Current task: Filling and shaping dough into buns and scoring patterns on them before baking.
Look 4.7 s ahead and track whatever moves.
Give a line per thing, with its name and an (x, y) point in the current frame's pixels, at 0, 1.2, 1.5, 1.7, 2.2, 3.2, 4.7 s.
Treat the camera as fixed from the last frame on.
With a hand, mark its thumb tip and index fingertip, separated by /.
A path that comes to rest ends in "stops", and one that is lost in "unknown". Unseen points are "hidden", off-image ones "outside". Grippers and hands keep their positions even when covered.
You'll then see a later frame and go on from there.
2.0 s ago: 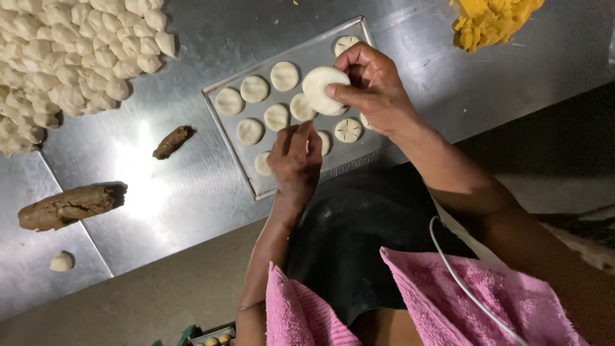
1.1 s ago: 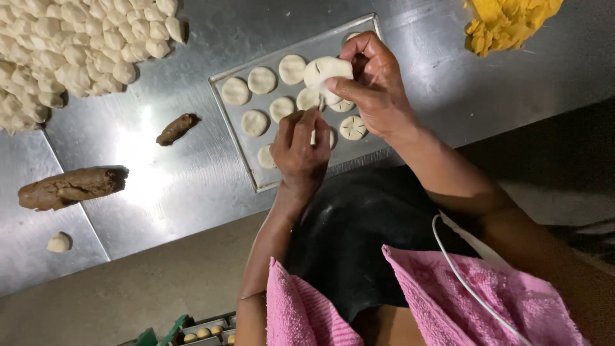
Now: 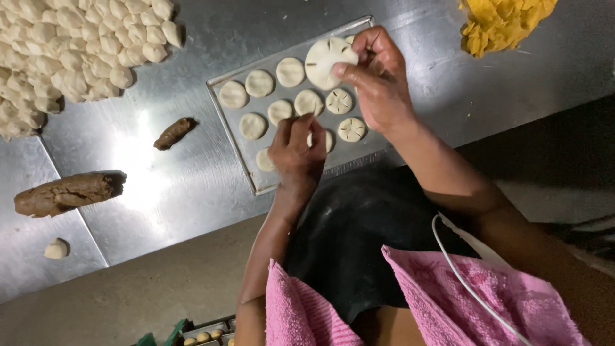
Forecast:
round dough bun: (331, 63) (364, 54) stops
round dough bun: (324, 140) (355, 132) (350, 102) (346, 102) (342, 111) (360, 99) (342, 139)
small thin scoring blade: (314, 111) (315, 125) (326, 129) (331, 129) (330, 136) (346, 120) (299, 131)
left hand: (314, 121)/(311, 113) (317, 131)/(313, 125) (323, 138)/(321, 130) (330, 140)/(328, 133) (328, 143)/(328, 136) (342, 131)/(342, 125) (302, 139)/(300, 135)
right hand: (338, 69)/(354, 50) (356, 133)/(361, 122) (353, 107)/(354, 92) (346, 104)/(356, 86) (342, 110)/(349, 93) (355, 105)/(369, 84) (340, 143)/(334, 132)

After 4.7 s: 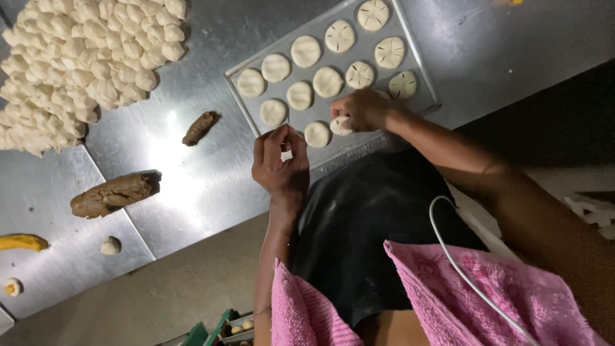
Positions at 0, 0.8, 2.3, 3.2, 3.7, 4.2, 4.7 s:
round dough bun: (342, 125) (335, 102) stops
round dough bun: (328, 82) (320, 87) (327, 84) (318, 79) (322, 86) (338, 57) (338, 57)
round dough bun: (317, 134) (317, 134) (317, 134) (317, 134) (317, 134) (317, 134) (323, 80)
small thin scoring blade: (287, 122) (301, 119) (315, 116) (319, 101) (291, 130) (259, 128) (290, 97)
left hand: (292, 130)/(287, 126) (302, 131)/(297, 127) (316, 125)/(313, 119) (320, 113)/(314, 106) (293, 138)/(289, 133) (264, 140)/(256, 134) (294, 108)/(286, 98)
right hand: (345, 129)/(338, 117) (326, 91)/(322, 70) (324, 90)/(326, 42) (327, 82)/(339, 62) (325, 87)/(328, 69) (317, 128)/(315, 114) (335, 94)/(338, 69)

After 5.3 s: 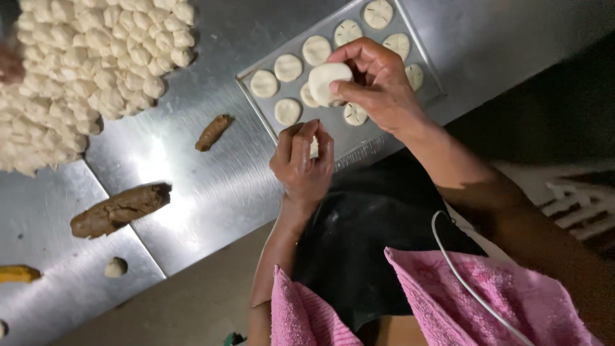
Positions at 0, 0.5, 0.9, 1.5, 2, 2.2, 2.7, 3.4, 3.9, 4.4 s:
round dough bun: (330, 84) (324, 92) (322, 95) (331, 81) (332, 82) (329, 90) (333, 131) stops
round dough bun: (313, 147) (313, 147) (313, 147) (313, 147) (313, 147) (313, 147) (313, 147) (303, 136) (295, 116) (293, 112)
small thin scoring blade: (319, 118) (307, 128) (307, 127) (317, 121) (321, 119) (325, 111) (267, 148) (278, 150) (296, 133) (290, 133)
left hand: (320, 127)/(314, 122) (309, 136)/(306, 133) (310, 136)/(306, 129) (319, 132)/(314, 125) (322, 129)/(317, 122) (324, 125)/(321, 119) (273, 157)/(266, 152) (283, 160)/(276, 155) (298, 141)/(293, 138) (294, 141)/(288, 139)
right hand: (332, 86)/(332, 61) (325, 95)/(325, 63) (324, 97)/(329, 63) (336, 88)/(342, 57) (338, 90)/(343, 60) (337, 93)/(351, 75) (336, 140)/(330, 132) (304, 135)/(302, 118) (302, 104)/(306, 86) (301, 106)/(304, 83)

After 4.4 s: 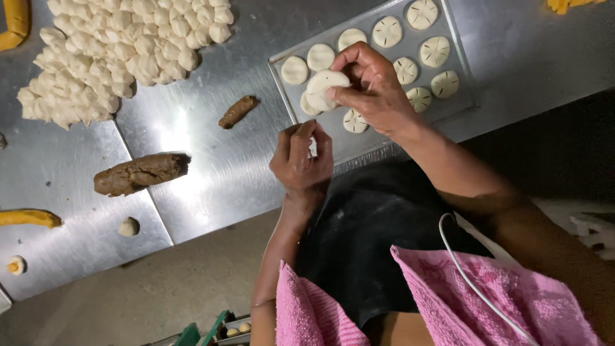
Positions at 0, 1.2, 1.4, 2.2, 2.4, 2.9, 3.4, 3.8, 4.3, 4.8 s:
round dough bun: (327, 90) (334, 79) (323, 85) (330, 130) stops
round dough bun: (308, 105) (308, 105) (308, 105) (308, 105) (308, 105) (301, 92) (316, 89) (315, 86) (316, 87) (319, 81)
small thin scoring blade: (315, 117) (320, 118) (319, 106) (267, 141) (270, 144) (283, 133) (312, 108) (304, 109) stops
left hand: (317, 126)/(313, 122) (320, 129)/(318, 123) (319, 117)/(315, 110) (274, 153)/(266, 146) (276, 152)/(269, 146) (287, 144)/(280, 138) (311, 119)/(305, 112) (306, 120)/(300, 113) stops
right hand: (329, 93)/(335, 70) (335, 84)/(340, 51) (331, 85)/(341, 68) (321, 108)/(317, 95) (314, 102)/(308, 83) (300, 97)/(296, 75) (320, 91)/(326, 71) (320, 86)/(325, 63) (320, 89)/(326, 65) (323, 85)/(330, 60)

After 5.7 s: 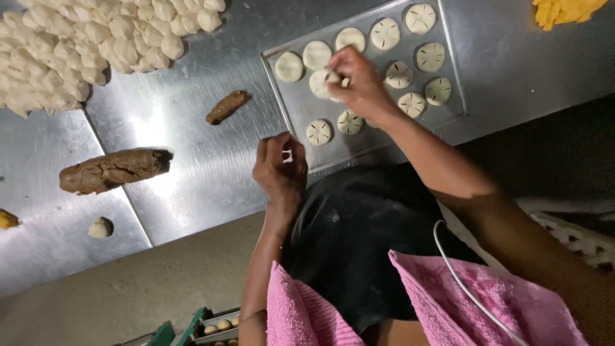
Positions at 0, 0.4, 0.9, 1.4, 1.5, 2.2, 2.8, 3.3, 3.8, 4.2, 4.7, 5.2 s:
round dough bun: (325, 84) (307, 102) stops
round dough bun: hidden hidden (334, 94) (379, 76) (380, 77) (394, 57) (389, 63) (389, 63) (349, 88) (342, 97) stops
round dough bun: (350, 40) (350, 40) (350, 40) (350, 40) (350, 40) (350, 40) (350, 40) (350, 40) (350, 40) (351, 43) (341, 49) (346, 77)
small thin scoring blade: (289, 131) (272, 135) (297, 127) (345, 106) (348, 103) (331, 110) (338, 106) (338, 102) (292, 129) (269, 139) (295, 124) (333, 105)
left hand: (293, 145)/(289, 136) (278, 147)/(272, 142) (301, 137)/(296, 130) (344, 114)/(343, 108) (345, 114)/(345, 108) (332, 119)/(331, 112) (338, 115)/(337, 107) (337, 116)/(336, 106) (295, 140)/(293, 133) (270, 152)/(267, 145) (290, 133)/(277, 116) (331, 121)/(328, 107)
right hand: (326, 86)/(333, 65) (313, 101)/(311, 87) (332, 99)/(336, 86) (355, 84)/(359, 69) (355, 84)/(359, 71) (354, 77)/(361, 46) (356, 82)/(368, 56) (355, 80)/(366, 56) (340, 93)/(341, 74) (349, 47)/(353, 23) (345, 56)/(349, 31) (348, 80)/(348, 54)

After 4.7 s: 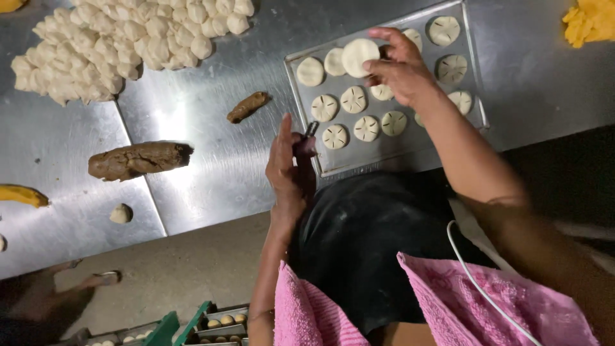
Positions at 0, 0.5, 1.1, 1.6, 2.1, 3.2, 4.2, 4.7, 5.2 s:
round dough bun: (360, 58) (367, 86) (361, 95) (358, 90) (357, 86) (368, 56) (372, 52) stops
round dough bun: (335, 62) (335, 62) (335, 62) (335, 62) (335, 62) (335, 62) (357, 86) (358, 82) (354, 86)
small thin scoring blade: (311, 130) (349, 113) (348, 118) (347, 114) (348, 110) (296, 133) (338, 117) stops
left hand: (306, 139)/(295, 122) (347, 128)/(345, 115) (347, 129)/(342, 118) (347, 125)/(343, 114) (346, 121)/(343, 111) (299, 144)/(296, 137) (340, 128)/(335, 121) (336, 126)/(332, 120) (338, 123)/(334, 117)
right hand: (364, 64)/(369, 40) (365, 89)/(366, 63) (360, 98)/(370, 75) (361, 94)/(372, 70) (362, 90)/(375, 69) (371, 57)/(370, 46) (361, 87)/(373, 69) (361, 88)/(370, 63) (357, 92)/(366, 68)

